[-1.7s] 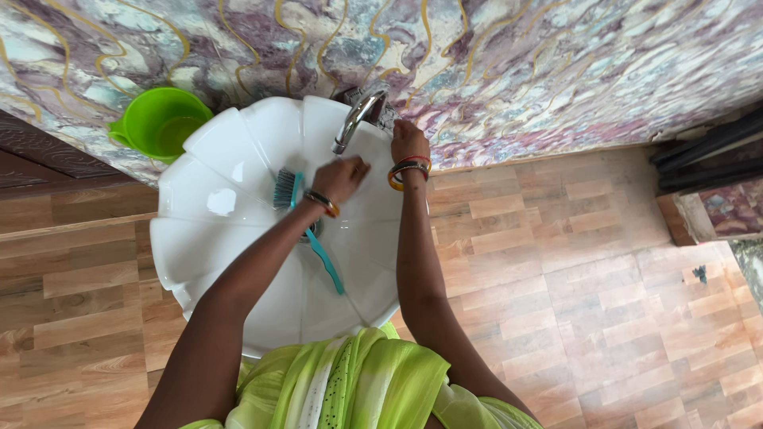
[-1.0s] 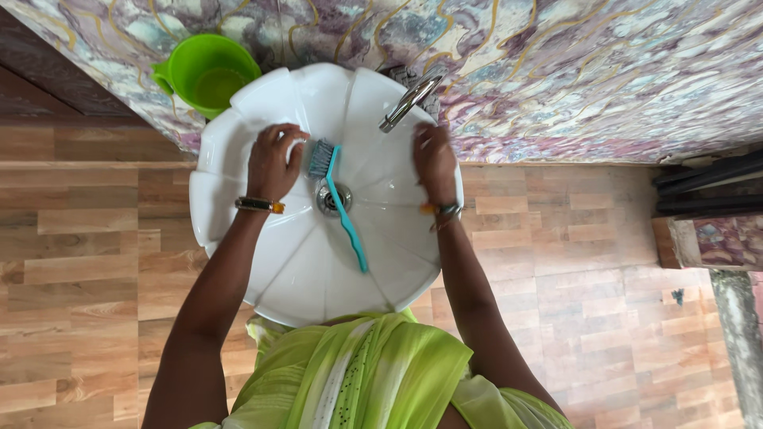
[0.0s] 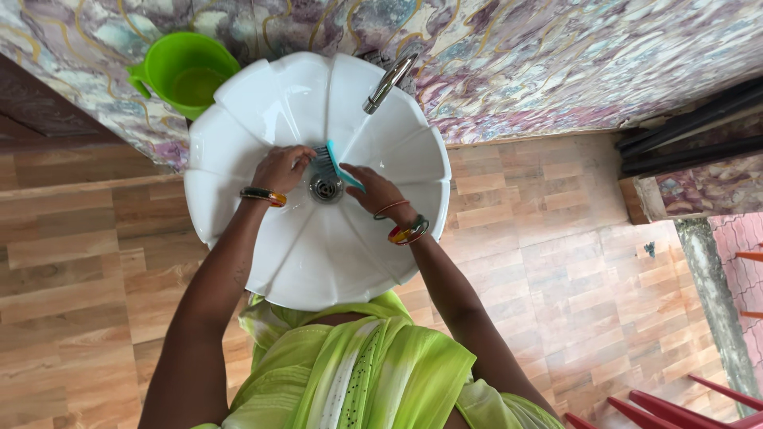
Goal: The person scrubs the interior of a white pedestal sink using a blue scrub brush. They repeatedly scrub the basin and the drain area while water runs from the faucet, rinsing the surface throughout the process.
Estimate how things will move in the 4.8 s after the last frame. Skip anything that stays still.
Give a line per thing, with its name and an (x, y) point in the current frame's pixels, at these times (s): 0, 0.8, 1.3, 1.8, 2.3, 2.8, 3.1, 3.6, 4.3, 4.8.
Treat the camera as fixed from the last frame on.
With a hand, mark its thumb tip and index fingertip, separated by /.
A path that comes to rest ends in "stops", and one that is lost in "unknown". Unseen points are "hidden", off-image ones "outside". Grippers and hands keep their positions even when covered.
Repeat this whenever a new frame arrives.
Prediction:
blue long-handled scrub brush: (361, 187) (346, 155) (343, 160) (355, 140) (362, 124) (345, 127) (342, 142) (360, 160) (320, 201) (335, 157)
left hand: (306, 160)/(311, 156) (318, 116)/(317, 97) (312, 87)/(307, 62) (311, 70)/(301, 37) (310, 58)/(300, 29) (314, 61)/(304, 32) (316, 60)/(304, 30) (317, 61)/(306, 30) (312, 64)/(302, 35) (319, 69)/(315, 32)
right hand: (347, 189)/(339, 163) (356, 172)/(354, 162) (351, 170)/(348, 165) (360, 152)/(373, 126) (363, 149)/(357, 118) (348, 149)/(344, 138) (352, 161)/(345, 145) (359, 175)/(351, 157) (321, 223)/(297, 208) (329, 174)/(307, 151)

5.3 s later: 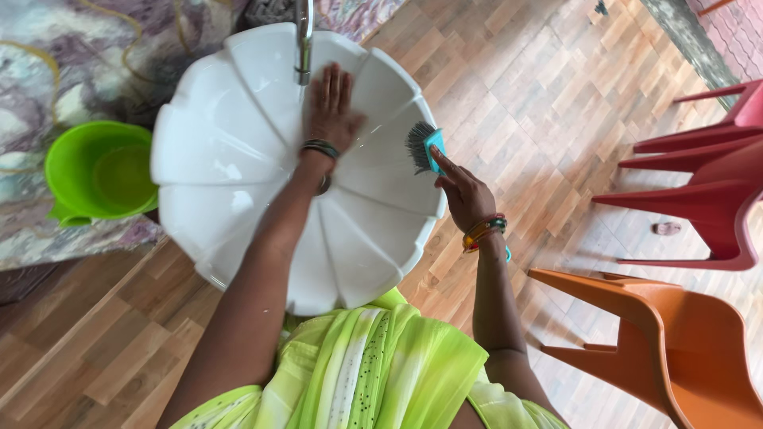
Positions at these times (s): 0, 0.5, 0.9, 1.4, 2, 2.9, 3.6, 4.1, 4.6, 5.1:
blue long-handled scrub brush: (460, 191) (470, 200) (464, 194) (440, 191) (425, 190) (364, 150) (364, 136) (365, 132) (373, 141) (380, 140)
left hand: (364, 114)/(346, 72) (334, 143)/(345, 103) (399, 154)/(398, 111) (357, 254)/(381, 237) (381, 185)/(384, 156) (334, 225)/(334, 185) (261, 256)/(241, 209) (366, 298)/(355, 260) (324, 190)/(318, 143) (355, 216)/(366, 182)
right hand: (442, 182)/(433, 150) (448, 192)/(452, 159) (444, 187)/(447, 154) (418, 187)/(410, 153) (407, 189)/(394, 156) (345, 143)/(315, 113) (330, 120)/(333, 122) (332, 124)/(332, 127) (348, 130)/(335, 96) (352, 126)/(337, 91)

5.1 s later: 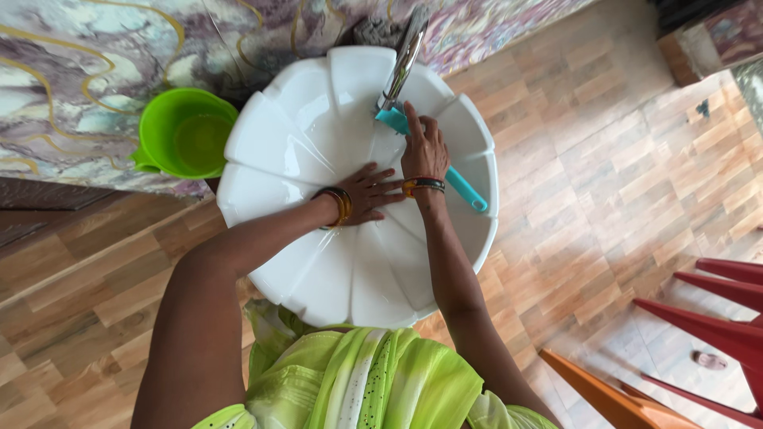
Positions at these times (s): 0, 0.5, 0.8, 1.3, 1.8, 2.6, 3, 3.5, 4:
blue long-handled scrub brush: (432, 160) (383, 167) (428, 132) (425, 148) (415, 165) (415, 164) (391, 191) (387, 199) (371, 241)
left hand: (385, 221)/(406, 194) (323, 122)/(342, 84) (334, 118)/(341, 79) (326, 116)/(349, 85) (332, 95)/(319, 55) (316, 63)/(302, 48) (313, 57)/(307, 50) (320, 60)/(307, 44) (331, 74)/(308, 38)
right hand: (411, 140)/(408, 105) (346, 162)/(349, 126) (400, 107)/(408, 78) (403, 117)/(397, 85) (396, 138)/(394, 103) (395, 138)/(404, 103) (366, 165)/(372, 133) (359, 178)/(343, 146) (338, 231)/(327, 199)

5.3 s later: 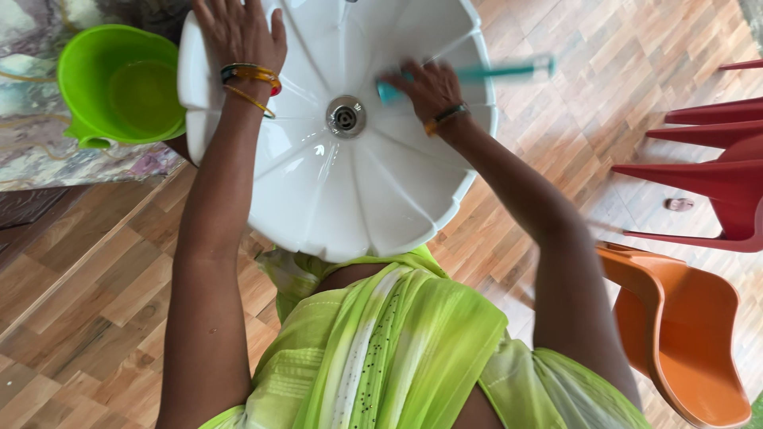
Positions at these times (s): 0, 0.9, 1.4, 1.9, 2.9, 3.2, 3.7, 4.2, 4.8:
blue long-handled scrub brush: (463, 75) (402, 142) (409, 144) (403, 129) (341, 99) (409, 81) (470, 45) (505, 79) (520, 110)
right hand: (408, 97)/(393, 91) (352, 163)/(333, 143) (367, 131)/(353, 94) (365, 114)/(360, 76) (324, 74)/(319, 34) (374, 54)/(373, 8) (444, 12)/outside (463, 58)/(455, 18) (460, 107)/(451, 71)

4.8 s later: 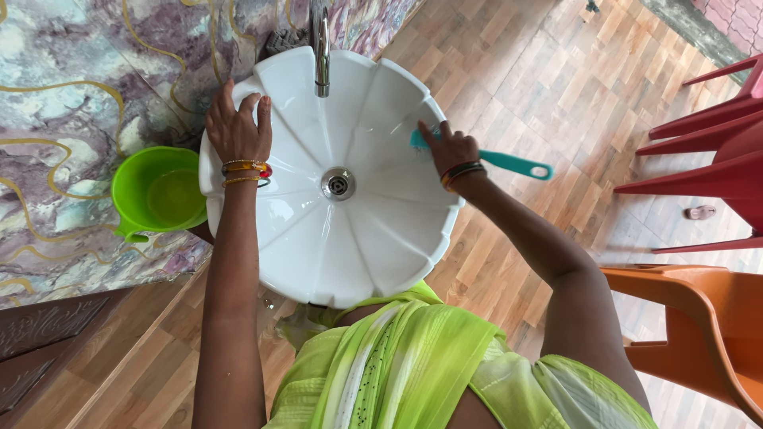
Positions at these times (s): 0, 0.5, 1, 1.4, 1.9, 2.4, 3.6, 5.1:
blue long-handled scrub brush: (479, 155) (420, 172) (340, 187) (349, 202) (409, 172) (383, 182) (259, 133) (361, 172)
left hand: (266, 98)/(256, 96) (268, 102)/(256, 99) (256, 100)/(243, 92) (274, 116)/(234, 84) (349, 202)/(354, 168) (259, 180)/(240, 141) (222, 166)/(182, 155) (160, 180)/(184, 143)
right hand: (429, 162)/(414, 137) (385, 179)/(368, 154) (313, 197)/(294, 176) (316, 190)/(296, 160) (385, 156)/(375, 136) (369, 178)/(339, 155) (262, 142)/(229, 95) (336, 193)/(306, 197)

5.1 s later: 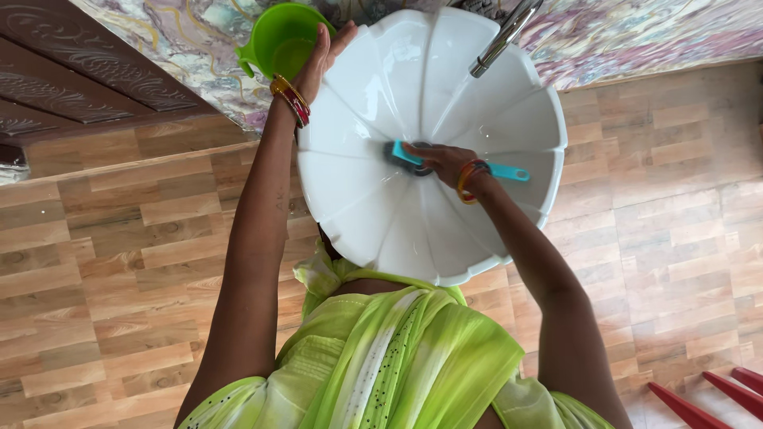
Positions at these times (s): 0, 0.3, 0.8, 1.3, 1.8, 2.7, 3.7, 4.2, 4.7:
blue long-handled scrub brush: (457, 163) (384, 150) (473, 177) (378, 195) (536, 158) (540, 162) (447, 223) (465, 190) (433, 156)
left hand: (317, 36)/(352, 26) (324, 35)/(353, 24) (336, 119)/(343, 84) (308, 132)/(312, 103) (362, 145)/(372, 98) (471, 161)/(483, 129) (388, 133)/(374, 100) (397, 238)/(391, 202) (383, 148)/(378, 136)
right hand: (422, 163)/(398, 145) (362, 158)/(342, 136) (439, 177)/(415, 160) (364, 202)/(342, 181) (529, 140)/(515, 100) (530, 144)/(524, 104) (415, 222)/(396, 204) (435, 195)/(410, 182) (404, 153)/(382, 134)

